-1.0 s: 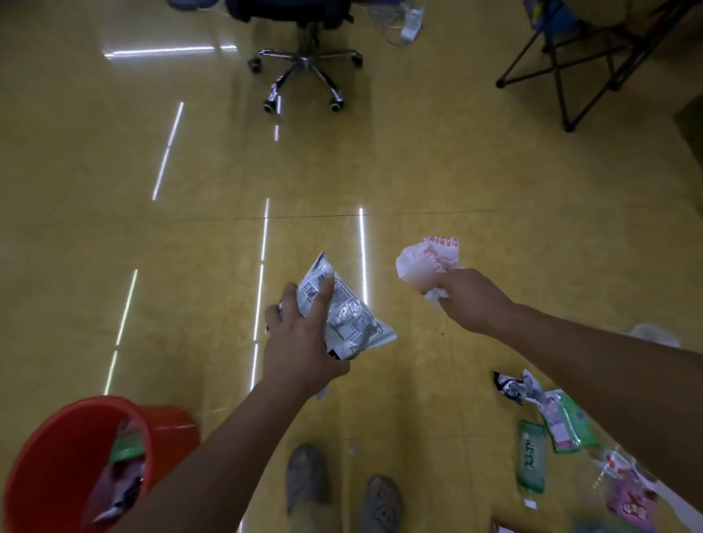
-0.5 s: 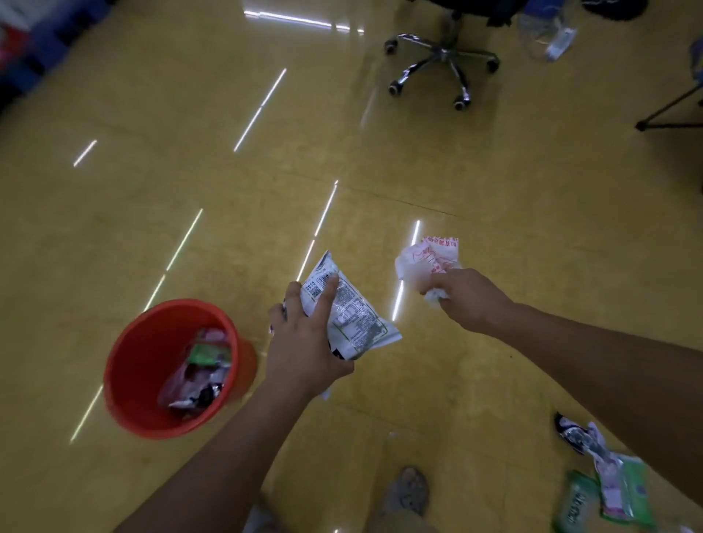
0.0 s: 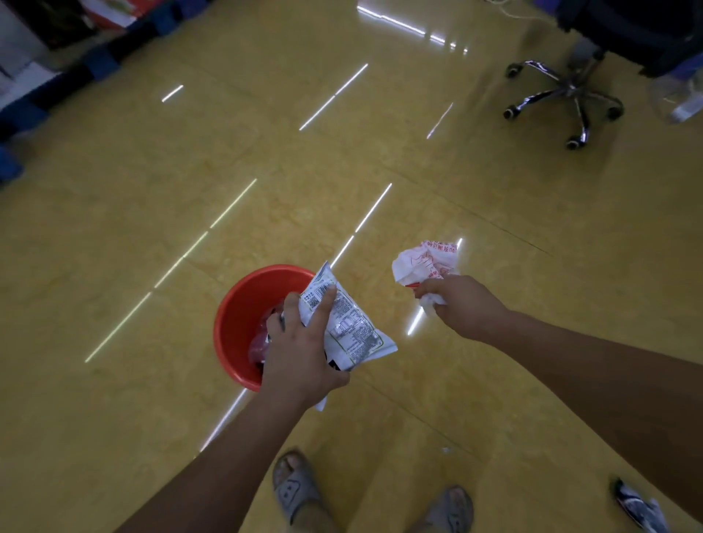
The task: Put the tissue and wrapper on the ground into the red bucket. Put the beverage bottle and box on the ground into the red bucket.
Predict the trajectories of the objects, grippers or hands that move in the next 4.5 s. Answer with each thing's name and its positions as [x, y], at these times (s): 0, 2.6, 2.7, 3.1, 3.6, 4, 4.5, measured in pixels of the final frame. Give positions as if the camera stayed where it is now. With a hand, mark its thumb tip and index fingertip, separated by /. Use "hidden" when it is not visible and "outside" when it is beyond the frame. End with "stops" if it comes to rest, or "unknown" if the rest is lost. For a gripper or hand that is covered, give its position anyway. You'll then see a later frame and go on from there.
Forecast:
silver-white snack wrapper: [346, 322] hidden [312, 338] [312, 338] [312, 338] [312, 338] hidden
crumpled white tissue-like bag with red print: [424, 265] [252, 308] [249, 304] [251, 291] [251, 291] hidden hidden
right hand: [433, 296]/[419, 292] [271, 306]/[259, 314] [274, 299]/[261, 307] [284, 277]/[277, 278] [292, 287]/[297, 262] [388, 302]/[403, 258] outside

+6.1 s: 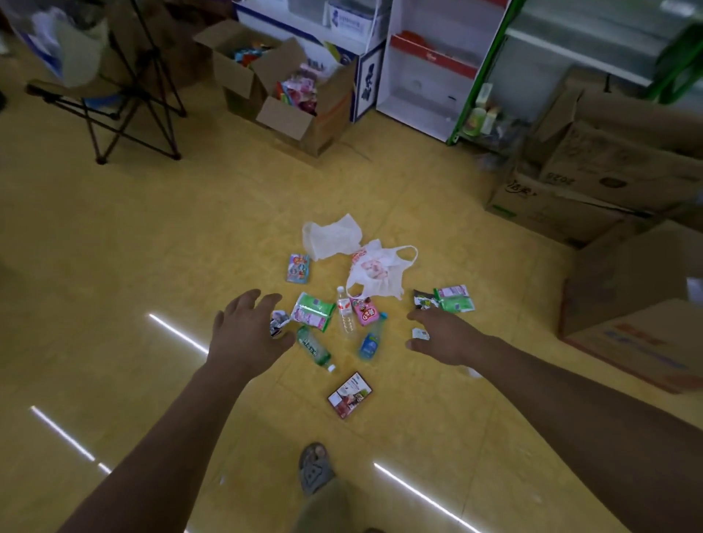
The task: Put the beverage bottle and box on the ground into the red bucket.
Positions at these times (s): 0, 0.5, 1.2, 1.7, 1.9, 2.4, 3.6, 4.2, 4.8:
green-label beverage bottle: [314, 347] [314, 347] [314, 347] [314, 347] [314, 343] [311, 337] [228, 227] [103, 215] outside
dark red carton box: [349, 395] [349, 395] [349, 395] [349, 395] [345, 397] [349, 378] [307, 254] [222, 203] [59, 259]
left hand: [295, 337]/[276, 297] [306, 324]/[292, 295] [326, 350]/[312, 333] [333, 356]/[320, 337] [335, 357]/[322, 338] [332, 357]/[322, 335] [264, 266]/[247, 219] [177, 252]/[123, 190] [1, 361]/outside
right hand: [407, 344]/[410, 315] [386, 350]/[394, 326] [364, 387]/[354, 359] [361, 405]/[338, 377] [358, 401]/[338, 377] [363, 391]/[347, 360] [321, 273]/[303, 223] [257, 225]/[202, 162] [125, 269]/outside

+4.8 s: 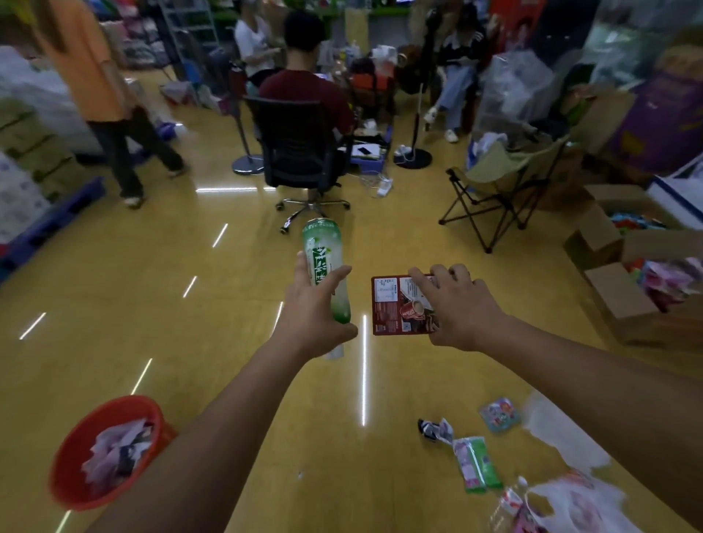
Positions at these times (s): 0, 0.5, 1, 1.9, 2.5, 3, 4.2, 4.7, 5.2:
green-label beverage bottle: [326, 270] [116, 318] outside outside [12, 448] [107, 455] [121, 455] [129, 449] [129, 449]
dark red carton box: [409, 304] [213, 326] [39, 367] [33, 350] [59, 388] [84, 439] [104, 454] [105, 446] [105, 446]
left hand: [353, 333]/[350, 267] [153, 379]/[144, 307] outside outside [41, 459]/[32, 441] [108, 465]/[112, 450] [117, 470]/[123, 449] [83, 448]/[85, 437] [70, 387]/[62, 379]
right hand: [427, 336]/[413, 265] [258, 351]/[233, 280] [110, 385]/[72, 316] [76, 367]/[45, 328] [89, 404]/[68, 370] [111, 444]/[88, 421] [131, 442]/[120, 432] [120, 418]/[118, 415] [96, 377]/[93, 368]

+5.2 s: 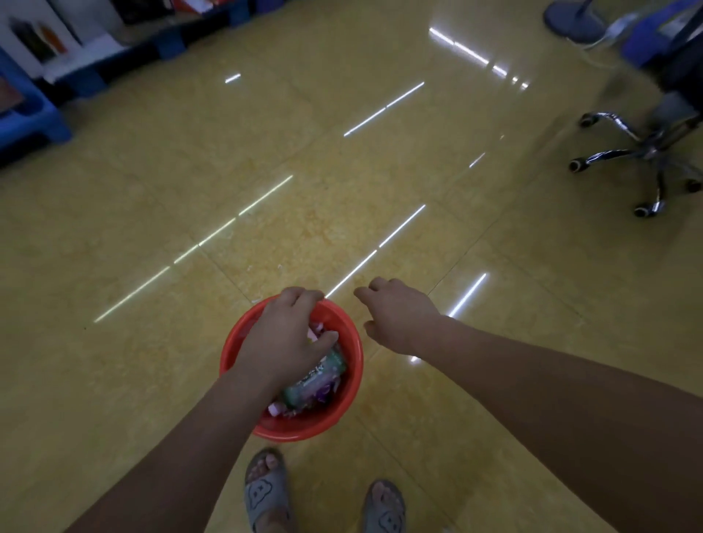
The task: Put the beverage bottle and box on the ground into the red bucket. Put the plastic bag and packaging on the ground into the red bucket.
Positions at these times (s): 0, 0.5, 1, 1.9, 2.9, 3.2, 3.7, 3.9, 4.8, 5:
left hand: [338, 330]/[323, 291] [433, 264]/[399, 178] [690, 199]/outside unknown
right hand: [365, 319]/[359, 290] [453, 297]/[448, 239] outside unknown

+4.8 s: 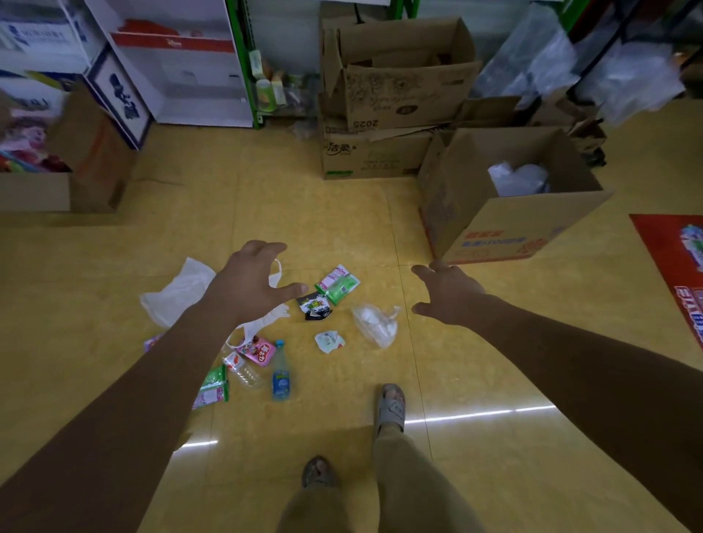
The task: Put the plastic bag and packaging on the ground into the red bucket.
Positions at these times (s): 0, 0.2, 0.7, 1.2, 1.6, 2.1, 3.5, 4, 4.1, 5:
small pale blue-white packet: [328, 341] [328, 341] [328, 341] [328, 341] [328, 341] [330, 338] [256, 224] [246, 178] [245, 172] outside
clear knotted plastic bag: [376, 325] [376, 325] [376, 325] [376, 325] [376, 325] [369, 319] [315, 207] [312, 139] [307, 129] [61, 286]
left hand: [306, 287]/[284, 244] [324, 275]/[302, 239] [355, 261]/[333, 238] [351, 301]/[337, 289] [344, 335]/[337, 317] [333, 343]/[331, 332] [252, 229]/[254, 216] [243, 183]/[241, 170] [248, 179]/[241, 165] outside
right hand: [413, 308]/[416, 266] [421, 293]/[423, 254] [415, 281]/[414, 252] [382, 313]/[382, 289] [367, 332]/[367, 305] [368, 328]/[362, 306] [332, 215]/[306, 194] [332, 153]/[297, 126] [326, 146]/[290, 116] [144, 277]/[11, 264]

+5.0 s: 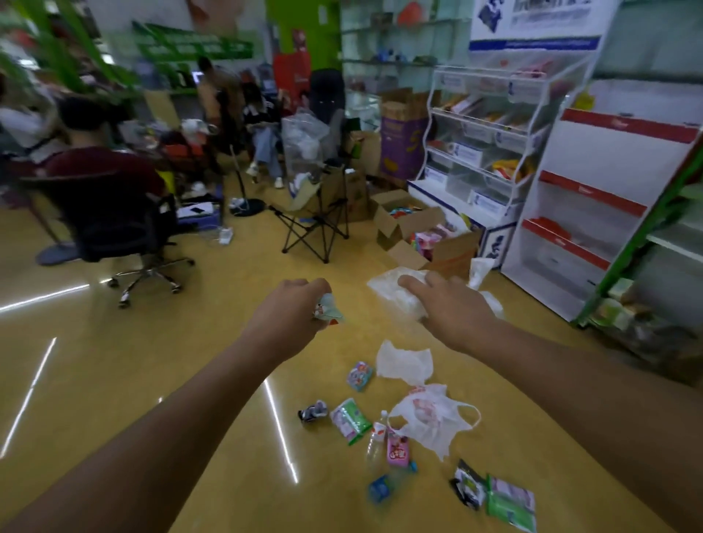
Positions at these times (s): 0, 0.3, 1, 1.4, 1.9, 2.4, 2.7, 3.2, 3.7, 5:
small pale blue-white packet: [327, 309] [151, 366] outside outside outside outside outside outside outside outside
clear knotted plastic bag: [404, 291] [276, 325] outside outside outside outside outside outside outside outside
left hand: [328, 320]/[329, 295] [187, 367]/[182, 336] outside outside outside outside outside outside outside outside
right hand: [420, 313]/[400, 276] [305, 343]/[274, 304] outside outside outside outside outside outside outside outside

